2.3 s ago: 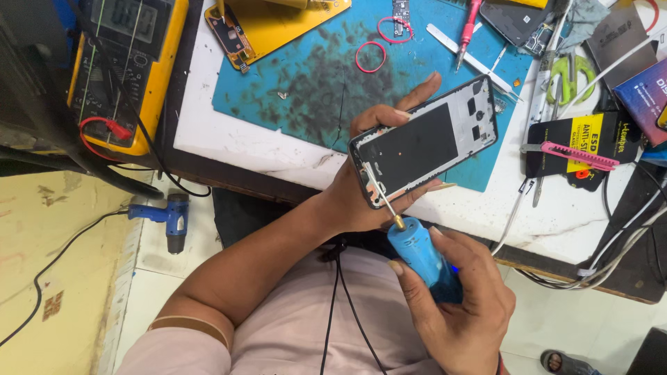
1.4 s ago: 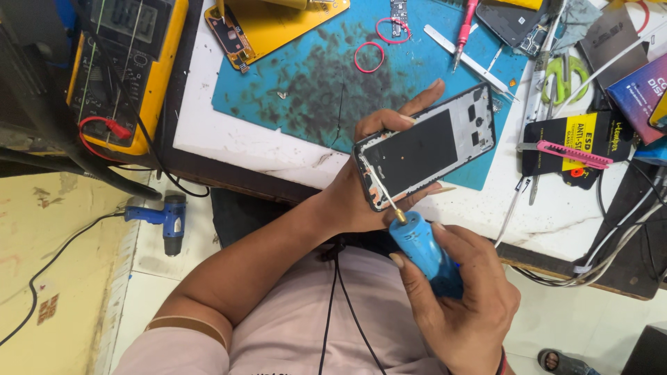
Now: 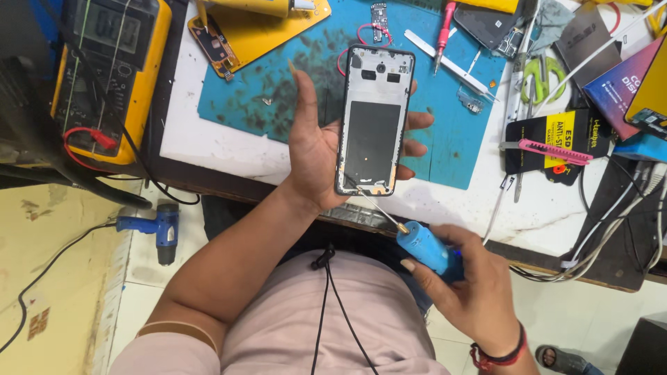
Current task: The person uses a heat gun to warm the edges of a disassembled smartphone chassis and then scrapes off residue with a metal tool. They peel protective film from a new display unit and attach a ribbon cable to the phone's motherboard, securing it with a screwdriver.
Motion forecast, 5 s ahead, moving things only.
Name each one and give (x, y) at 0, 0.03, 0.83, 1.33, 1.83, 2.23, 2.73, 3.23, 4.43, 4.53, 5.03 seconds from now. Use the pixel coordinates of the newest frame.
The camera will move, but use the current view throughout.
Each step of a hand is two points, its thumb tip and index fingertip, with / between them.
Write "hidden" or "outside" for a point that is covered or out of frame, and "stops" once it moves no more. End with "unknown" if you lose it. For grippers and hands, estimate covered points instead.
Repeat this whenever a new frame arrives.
smartphone chassis: (375, 120) (376, 120) (384, 129) (386, 131) (377, 119) (350, 107) (345, 109) (352, 112) (371, 119) (365, 116) (430, 120)
blue rotary glue remover tool: (428, 250) (430, 251) (442, 236) (447, 233) (421, 255) (413, 263) (400, 248) (399, 226) (420, 184) (432, 189) (607, 175)
left hand: (288, 78)/(409, 88) (287, 77)/(410, 89) (300, 80)/(419, 104) (309, 80)/(425, 103) (278, 86)/(408, 91) (241, 119)/(375, 73) (234, 136)/(366, 67) (256, 130)/(377, 71) (311, 113)/(393, 73) (313, 117)/(387, 76) (438, 162)/(406, 70)
right hand: (410, 261)/(436, 228) (410, 264)/(436, 233) (427, 248)/(440, 218) (439, 246)/(444, 214) (405, 263)/(429, 235) (394, 268)/(420, 241) (380, 254)/(409, 228) (378, 231)/(411, 205) (398, 184)/(437, 164) (409, 190)/(448, 169) (584, 179)/(628, 161)

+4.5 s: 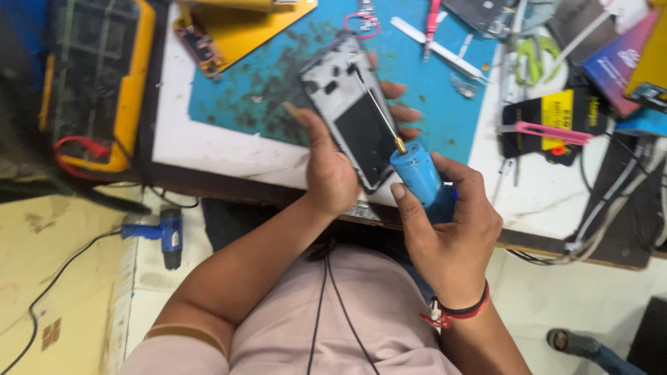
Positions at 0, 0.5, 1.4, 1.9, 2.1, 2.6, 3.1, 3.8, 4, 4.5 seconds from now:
smartphone chassis: (351, 112) (416, 112) (393, 119) (357, 113) (355, 114) (355, 116) (356, 116) (387, 110) (386, 115) (365, 120)
blue rotary glue remover tool: (423, 182) (604, 157) (597, 169) stops
pink utility knife: (550, 133) (550, 133) (438, 111) (377, 99) (374, 98) (388, 107) (402, 116) (405, 125) (405, 129) (403, 117)
left hand: (297, 117)/(371, 70) (426, 154)/(388, 62) (341, 167)/(335, 171) (348, 156)/(327, 96) (347, 155)/(330, 97) (347, 154)/(330, 98) stops
right hand: (400, 184)/(438, 160) (581, 163)/(624, 142) (398, 167)/(393, 155) (353, 92)/(353, 84) (350, 88)/(351, 79) (348, 106)/(346, 98) (347, 105)/(346, 99) (347, 138)/(342, 129) (346, 131)/(343, 123) (348, 120)/(344, 113)

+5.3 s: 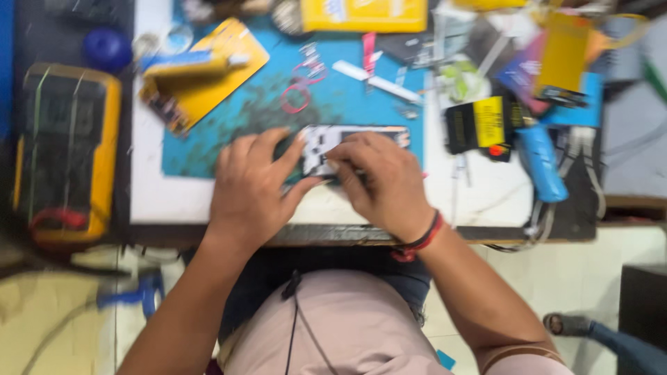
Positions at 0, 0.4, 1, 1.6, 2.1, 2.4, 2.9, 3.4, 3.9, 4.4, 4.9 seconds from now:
smartphone chassis: (354, 149) (345, 145) (337, 142) (342, 138) (295, 145) (294, 148) (324, 132) (331, 140) (324, 155) (321, 149) (319, 147)
pink utility knife: (395, 143) (410, 142) (406, 152) (371, 147) (338, 143) (336, 140) (361, 129) (416, 148) (382, 125) (352, 105) (346, 105)
left hand: (315, 184)/(298, 138) (303, 176)/(296, 157) (274, 173)/(266, 142) (268, 165)/(253, 178) (291, 184)/(269, 133) (289, 183)/(266, 135) (289, 175)/(271, 129) (296, 181)/(264, 124) (338, 224)/(291, 143) (327, 215)/(299, 135) (326, 218)/(300, 134)
right hand: (337, 165)/(334, 157) (344, 181)/(339, 119) (328, 180)/(339, 113) (310, 184)/(303, 166) (293, 130)/(289, 121) (291, 133)/(282, 121) (303, 178)/(284, 162) (332, 172)/(351, 125) (339, 161)/(364, 138) (327, 96)/(328, 86) (323, 91)/(324, 88)

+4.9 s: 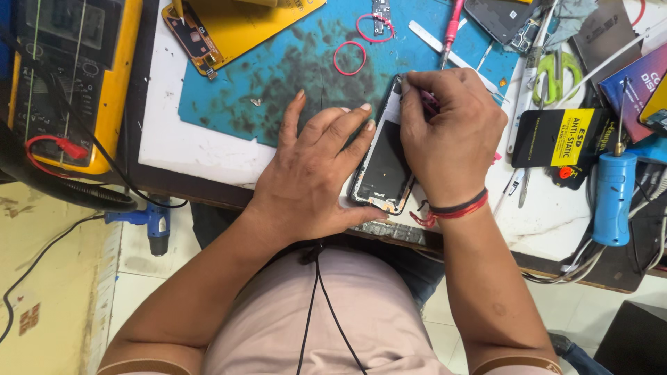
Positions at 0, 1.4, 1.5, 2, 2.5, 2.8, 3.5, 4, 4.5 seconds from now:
smartphone chassis: (390, 148) (396, 144) (395, 145) (400, 138) (406, 141) (408, 144) (408, 145) (398, 146) (398, 147)
pink utility knife: (432, 104) (473, 116) (474, 122) (456, 163) (452, 192) (443, 211) (407, 176) (442, 93) (486, 116)
left hand: (378, 224)/(370, 127) (384, 219)/(373, 130) (382, 218)/(372, 131) (380, 218)/(372, 129) (382, 216)/(373, 131) (372, 208)/(373, 132) (357, 174)/(340, 177) (384, 223)/(371, 122) (384, 221)/(375, 127)
right hand: (408, 83)/(412, 80) (411, 95)/(409, 95) (407, 104)/(405, 102) (390, 149)/(383, 142) (383, 187)/(377, 172) (375, 208)/(365, 194) (391, 177)/(394, 165) (423, 87)/(421, 87) (425, 95)/(412, 94)

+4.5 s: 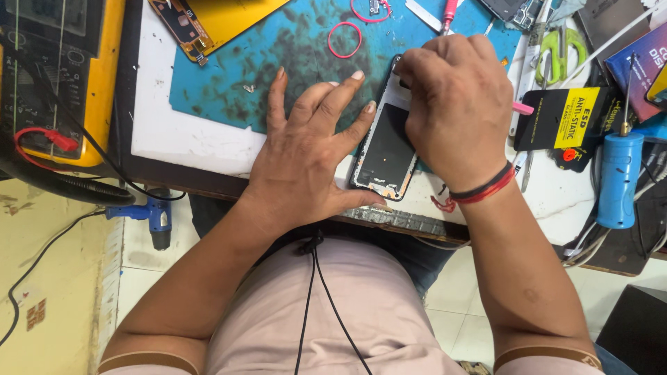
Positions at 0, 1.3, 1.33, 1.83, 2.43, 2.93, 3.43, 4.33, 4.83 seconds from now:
smartphone chassis: (394, 131) (406, 139) (410, 142) (430, 155) (379, 137) (373, 133) (365, 128) (369, 127) (377, 131)
pink utility knife: (485, 96) hidden hidden (563, 143) (571, 142) stops
grey cleaning cloth: (565, 8) hidden hidden hidden (661, 24) (432, 158) (379, 100) (419, 160) (444, 178)
left hand: (381, 208)/(370, 111) (415, 193)/(402, 108) (410, 193)/(402, 109) (401, 155)/(417, 148) (390, 220)/(395, 168) (400, 213)/(396, 160) (400, 211)/(397, 161) stops
right hand: (422, 76)/(408, 75) (513, 143)/(510, 131) (508, 147)/(509, 135) (578, 116)/(591, 96) outside/(656, 37) (429, 170)/(442, 157) (395, 107)/(404, 102) (424, 152)/(430, 151) (442, 181)/(451, 176)

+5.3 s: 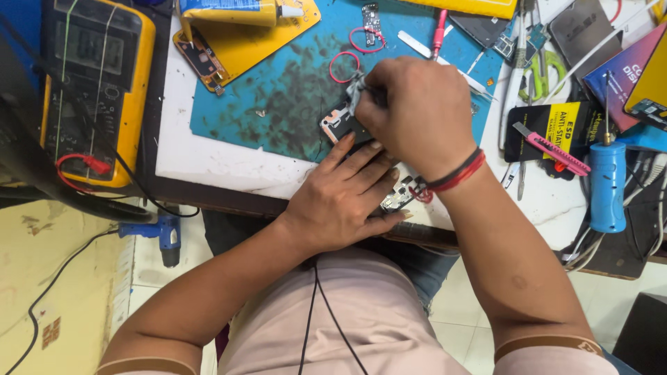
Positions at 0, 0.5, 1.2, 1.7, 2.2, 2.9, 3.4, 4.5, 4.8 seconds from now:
smartphone chassis: (367, 151) (370, 141) (373, 149) (373, 149) (376, 151) (368, 149) (380, 156) (387, 153) (388, 151)
grey cleaning cloth: (357, 92) (397, 145) (366, 83) (411, 170) (422, 176) (368, 98) (510, 198) (589, 85) (589, 85)
left hand: (401, 214)/(393, 172) (399, 214)/(393, 170) (400, 216)/(394, 176) (401, 217)/(396, 172) (401, 219)/(394, 175) (400, 216)/(395, 173) (398, 229)/(406, 158) (369, 195)/(332, 130) (373, 197)/(333, 135)
right hand: (365, 97)/(371, 88) (397, 146)/(410, 140) (377, 108)/(389, 103) (424, 172)/(428, 165) (429, 180)/(434, 178) (383, 118)/(398, 119) (534, 201)/(535, 188) (444, 128)/(447, 122) (449, 120)/(450, 115)

